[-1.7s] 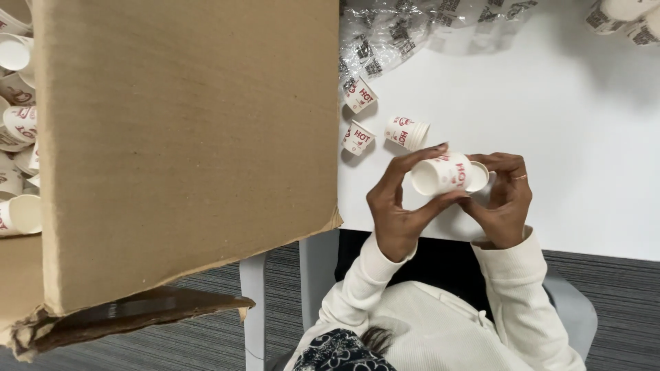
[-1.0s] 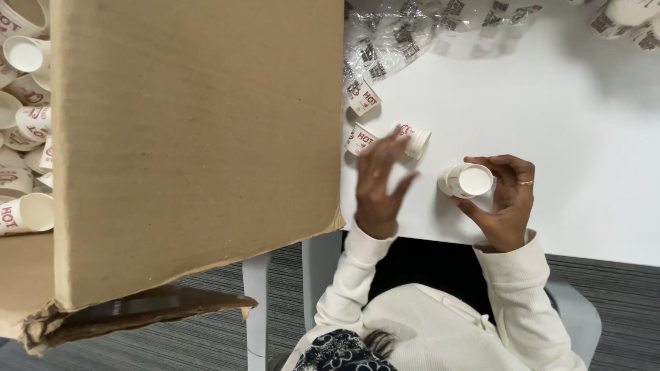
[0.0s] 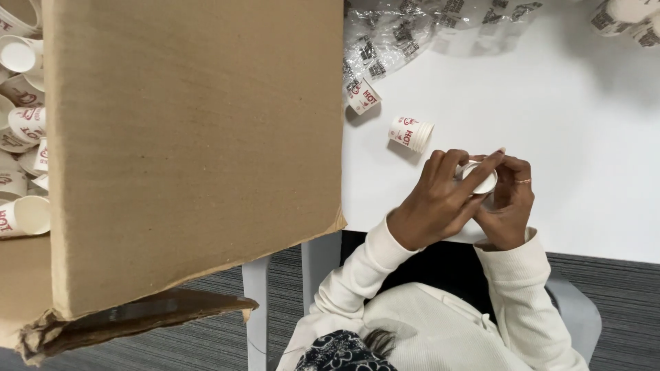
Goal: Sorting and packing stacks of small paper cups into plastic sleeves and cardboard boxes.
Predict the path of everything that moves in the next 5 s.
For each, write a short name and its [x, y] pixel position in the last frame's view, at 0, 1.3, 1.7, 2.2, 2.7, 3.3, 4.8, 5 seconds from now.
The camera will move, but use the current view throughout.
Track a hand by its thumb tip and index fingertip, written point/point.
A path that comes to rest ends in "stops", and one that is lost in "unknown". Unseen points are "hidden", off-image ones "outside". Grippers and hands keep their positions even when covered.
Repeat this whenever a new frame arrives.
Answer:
tall stack of paper cups: [471, 180] [473, 182] [466, 179] [461, 174] [461, 174] [461, 174] [453, 187] [447, 185]
white paper cup with red print: [362, 96] [478, 180] [475, 179] [471, 176] [471, 176] hidden hidden hidden
short stack of paper cups: [411, 134] [411, 134] [411, 134] [422, 123] stops
white paper cup with red print: hidden hidden hidden hidden [441, 100] [513, 199] [492, 201] [459, 186]
left hand: [477, 198]/[498, 152] [472, 194]/[501, 162] [436, 184]/[431, 120] [438, 138]/[428, 98] [447, 129]/[425, 89] [484, 183]/[488, 158] [472, 195]/[460, 167] [463, 192]/[449, 163]
right hand: [457, 194]/[494, 160] [459, 195]/[492, 160] [450, 202]/[488, 162] [496, 127]/[510, 111] [469, 128]/[489, 79] [478, 113]/[472, 103] [474, 221]/[521, 182] [426, 195]/[465, 169]

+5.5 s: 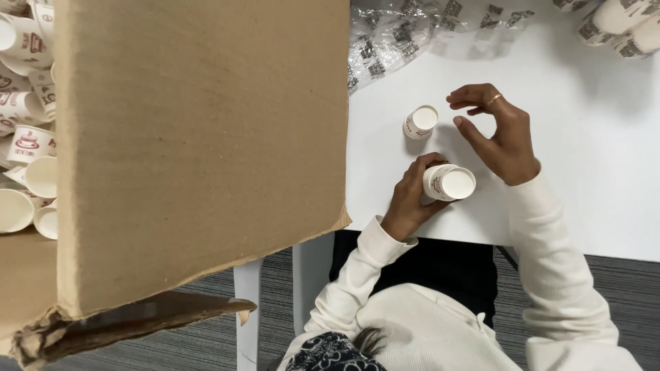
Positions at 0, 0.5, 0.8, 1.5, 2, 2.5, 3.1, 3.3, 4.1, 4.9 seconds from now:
tall stack of paper cups: [445, 182] [472, 190] [479, 216] [475, 235] [472, 232] [469, 229] [472, 232] [472, 232] [481, 227] [500, 229]
white paper cup with red print: [453, 182] [523, 198] [525, 230] hidden hidden hidden hidden hidden hidden hidden
left hand: [455, 201]/[441, 157] [445, 217]/[432, 163] [450, 242]/[441, 181] [450, 262]/[444, 203] [450, 257]/[448, 208] [449, 255]/[440, 194] [454, 261]/[451, 214] [445, 249]/[445, 212] [453, 245]/[457, 203] [468, 252]/[470, 206]
right hand: [461, 115]/[465, 96] [483, 213]/[511, 177] [479, 248]/[503, 195] [465, 267]/[463, 221] [466, 263]/[470, 212] [465, 258]/[471, 208] [470, 260]/[476, 214] [473, 257]/[480, 213] [474, 250]/[483, 207] [483, 253]/[501, 215]

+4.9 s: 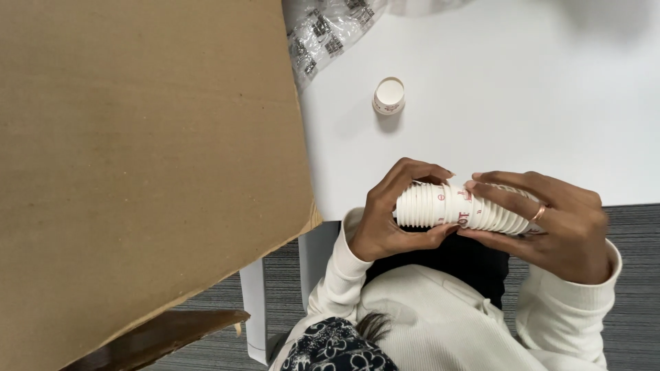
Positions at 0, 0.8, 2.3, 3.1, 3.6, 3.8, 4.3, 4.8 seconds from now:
tall stack of paper cups: [469, 207] [470, 211] [463, 205] [464, 211] [457, 205] [462, 198] [445, 146] [436, 115]
left hand: [448, 230]/[444, 183] [457, 237]/[449, 183] [446, 229]/[438, 180] [460, 234]/[448, 180] [452, 226]/[444, 182] [452, 220]/[444, 167] [447, 175]/[439, 124] [404, 99]/[378, 64]
right hand: [465, 229]/[478, 186] [467, 237]/[486, 187] [472, 232]/[491, 189] [459, 229]/[479, 195] [458, 230]/[473, 187] [460, 219]/[477, 183] [430, 162]/[460, 125] [422, 129]/[463, 91]

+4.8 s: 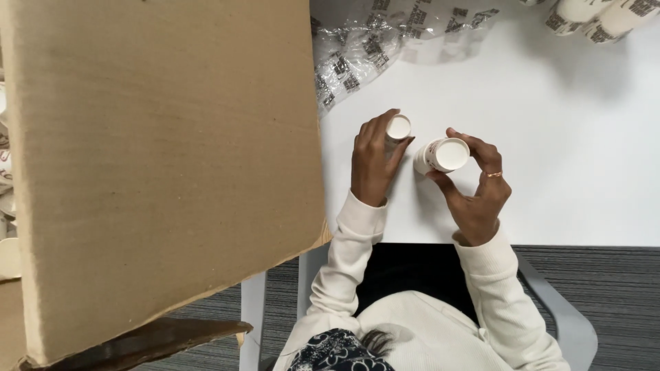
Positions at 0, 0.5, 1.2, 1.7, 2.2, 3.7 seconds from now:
tall stack of paper cups: [440, 157] [435, 170] [435, 170] [440, 160] [494, 115] [456, 167]
short stack of paper cups: [397, 129] [398, 183] [404, 200] [370, 188] [374, 174] [402, 200]
white paper cup with red print: hidden hidden [442, 191] [453, 154] [504, 108] hidden
white paper cup with red print: hidden hidden hidden [392, 178] [392, 165] [450, 185]
left hand: [411, 138]/[389, 106] [401, 190]/[379, 158] [420, 217]/[383, 180] [396, 200]/[355, 172] [393, 186]/[358, 161] [426, 215]/[388, 178]
right hand: [427, 167]/[465, 137] [406, 202]/[423, 161] [428, 202]/[451, 178] [435, 172]/[478, 150] [461, 129]/[499, 105] [438, 204]/[462, 179]

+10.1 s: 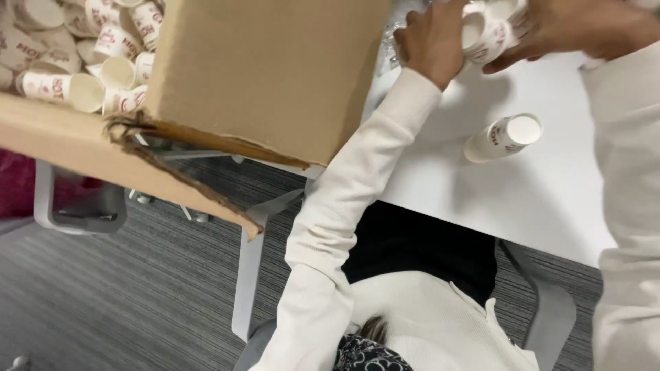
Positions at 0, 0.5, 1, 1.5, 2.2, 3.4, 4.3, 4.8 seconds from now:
tall stack of paper cups: [502, 139] [502, 139] [502, 139] [502, 139] [572, 142] [529, 169] [511, 184] [510, 184]
white paper cup with red print: hidden [509, 55] [556, 60] [584, 59] [629, 124] [583, 168] [571, 180] [570, 177]
white paper cup with red print: hidden [463, 104] [464, 133] [438, 103] [444, 99] stops
left hand: [453, 41]/[460, 2] [425, 68]/[445, 29] [456, 175]/[474, 148] [464, 150]/[443, 107] [541, 163]/[521, 95] [485, 172]/[486, 130] [459, 185]/[461, 148] [471, 190]/[473, 154]
right hand: [504, 79]/[517, 22] [496, 83]/[504, 30] [535, 88]/[569, 47] [579, 77]/[590, 50] [585, 123]/[624, 111] [557, 170]/[580, 154] [470, 186]/[480, 157] [469, 190]/[486, 156]

